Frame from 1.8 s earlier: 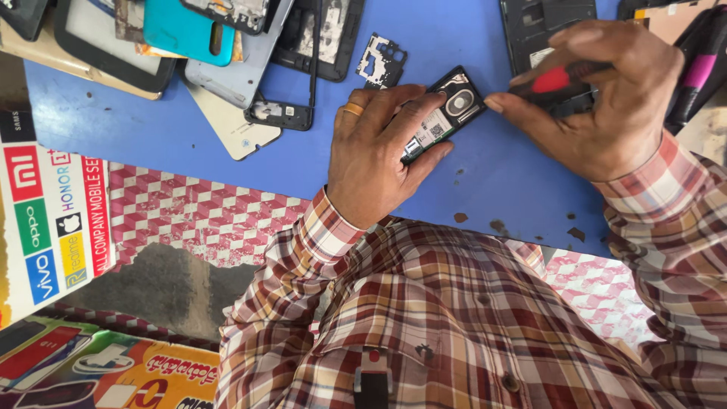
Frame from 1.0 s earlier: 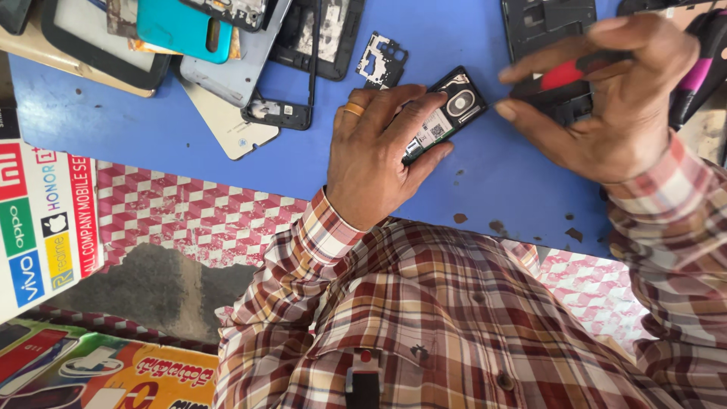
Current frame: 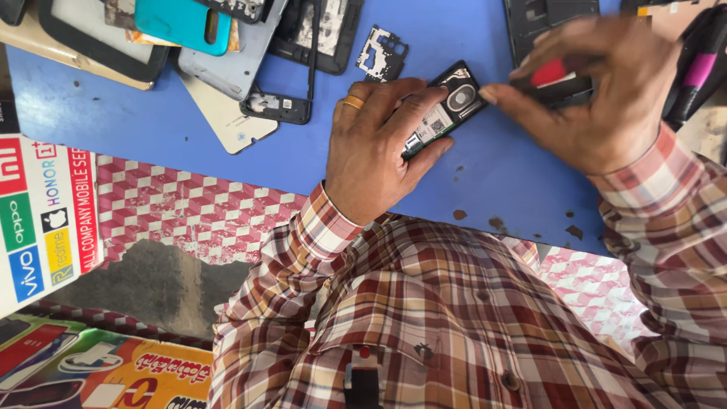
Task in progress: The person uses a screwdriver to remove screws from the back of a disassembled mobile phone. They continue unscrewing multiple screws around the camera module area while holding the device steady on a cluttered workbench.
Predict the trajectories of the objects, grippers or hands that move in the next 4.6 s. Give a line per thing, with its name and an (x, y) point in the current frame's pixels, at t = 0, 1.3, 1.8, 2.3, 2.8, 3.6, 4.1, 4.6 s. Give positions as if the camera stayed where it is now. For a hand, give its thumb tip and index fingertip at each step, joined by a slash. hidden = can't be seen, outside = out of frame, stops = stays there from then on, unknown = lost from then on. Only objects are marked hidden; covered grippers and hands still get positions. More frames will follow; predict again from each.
small black phone with open back: (429, 116) (433, 116) (431, 115) (432, 118) (435, 117) (441, 125) stops
red and black screwdriver: (554, 72) (603, 65) (590, 65) (646, 43) (682, 36) (657, 52) (636, 63) (632, 56)
left hand: (446, 143)/(439, 91) (452, 145)/(442, 87) (450, 143)/(439, 86) (450, 147)/(442, 90) (449, 147)/(450, 88) (487, 164)/(478, 105) (486, 113)/(471, 102) (467, 73)/(477, 49)
right hand: (512, 92)/(572, 18) (546, 83)/(663, 1) (542, 88)/(660, 6) (567, 77)/(682, 1) (589, 80)/(665, 36) (569, 88)/(585, 81) (561, 88)/(582, 88) (573, 79)/(671, 24)

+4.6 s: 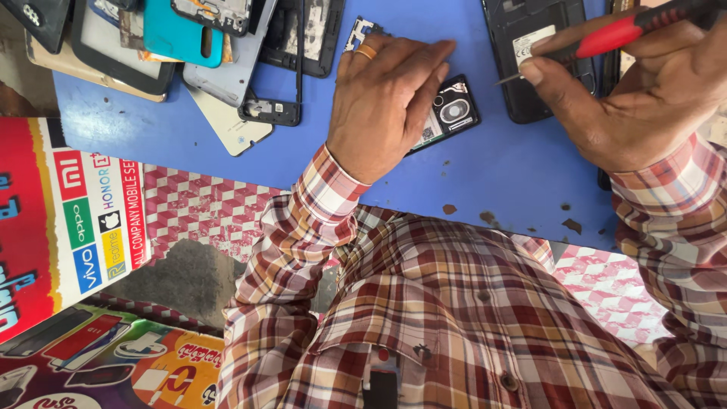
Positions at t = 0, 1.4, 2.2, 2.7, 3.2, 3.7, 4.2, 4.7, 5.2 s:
red and black screwdriver: (611, 36) (551, 86) (518, 106) (530, 102) (538, 86) (534, 90) (566, 70) (568, 63) (544, 85)
left hand: (441, 69)/(449, 43) (436, 153)/(419, 88) stops
right hand: (555, 66)/outside (506, 96)/(559, 15) (501, 127)/(505, 90) (508, 126)/(528, 76) (500, 125)/(535, 51) (505, 110)/(546, 61) (530, 101)/(593, 18) (530, 94)/outside (517, 114)/(555, 52)

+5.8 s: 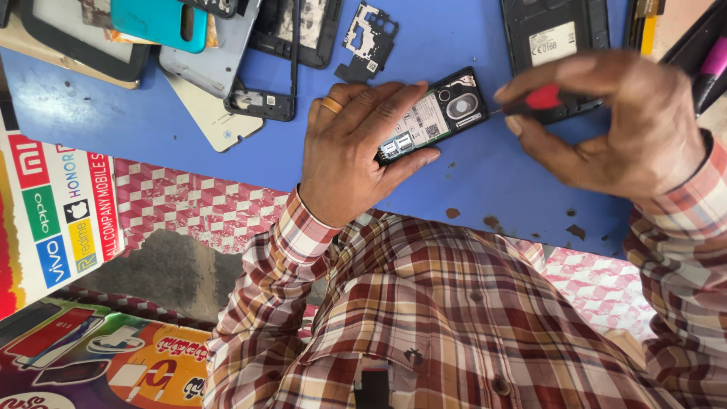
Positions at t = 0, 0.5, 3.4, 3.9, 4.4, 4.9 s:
red and black screwdriver: (545, 97) (540, 100) (540, 102) (538, 103) (547, 94) (620, 77)
right hand: (515, 118)/(556, 55) (497, 129)/(533, 66) (505, 132)/(538, 77) (505, 128)/(548, 66) (515, 118)/(556, 61) (563, 113)/(671, 18)

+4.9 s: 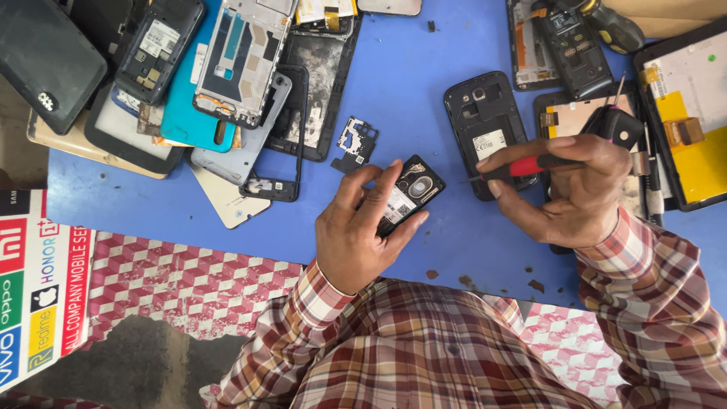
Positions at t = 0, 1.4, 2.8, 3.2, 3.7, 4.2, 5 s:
red and black screwdriver: (527, 166) (497, 172) (470, 193) (462, 196) (453, 193) stops
left hand: (425, 214)/(396, 162) (409, 210)/(411, 176) (406, 212)/(409, 180) (406, 210)/(409, 178) (414, 216)/(409, 176) (420, 222)/(408, 176) (419, 222)/(408, 177)
right hand: (497, 190)/(545, 133) (476, 194)/(503, 142) (454, 208)/(471, 178) (457, 213)/(461, 189) (448, 207)/(456, 180) (452, 212)/(466, 178) (449, 206)/(462, 177)

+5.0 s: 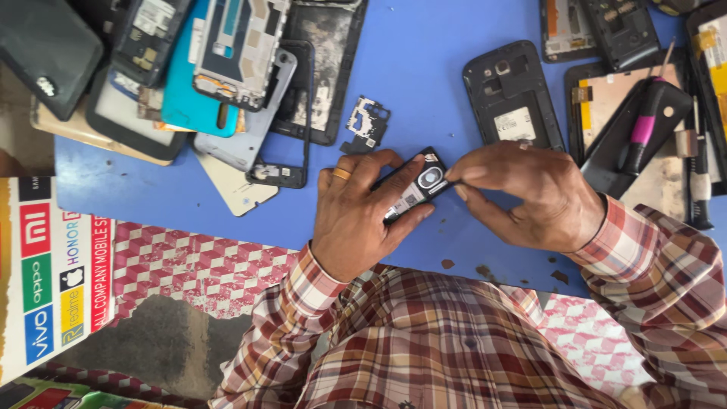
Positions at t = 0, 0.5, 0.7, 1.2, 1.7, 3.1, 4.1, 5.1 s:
red and black screwdriver: (463, 180) (473, 188) (488, 180) (490, 179) (485, 180) (495, 159) (540, 139) (494, 160)
left hand: (431, 210)/(420, 161) (431, 215)/(424, 164) (430, 214)/(422, 163) (432, 216)/(423, 164) (432, 213)/(421, 162) (433, 210)/(418, 160) (427, 212)/(395, 153) (428, 210)/(401, 155)
right hand: (464, 194)/(478, 164) (471, 206)/(483, 179) (462, 192)/(489, 156) (471, 195)/(493, 157) (469, 193)/(487, 156) (467, 183)/(498, 135) (502, 158)/(571, 104) (467, 178)/(504, 127)

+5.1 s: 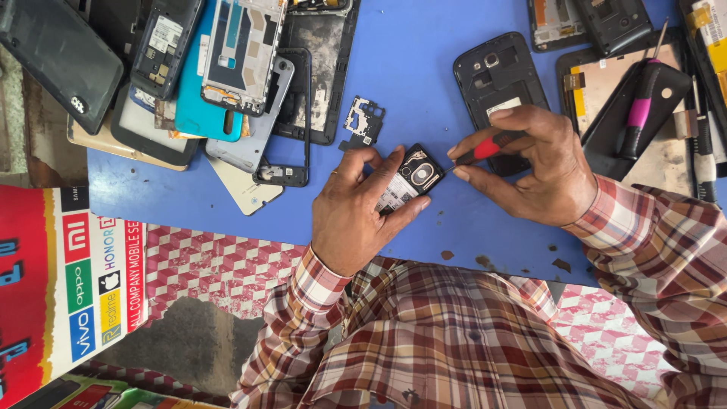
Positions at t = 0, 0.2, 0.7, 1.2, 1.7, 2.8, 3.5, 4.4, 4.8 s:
red and black screwdriver: (488, 148) (489, 146) (482, 148) (470, 150) (470, 161) (470, 161) (479, 152) (475, 164) (475, 159)
right hand: (464, 167)/(493, 113) (466, 167)/(494, 110) (463, 172)/(486, 120) (458, 175)/(469, 127) (461, 184)/(466, 141) (458, 184)/(465, 143) (460, 175)/(476, 119) (460, 185)/(468, 140) (460, 183)/(466, 136)

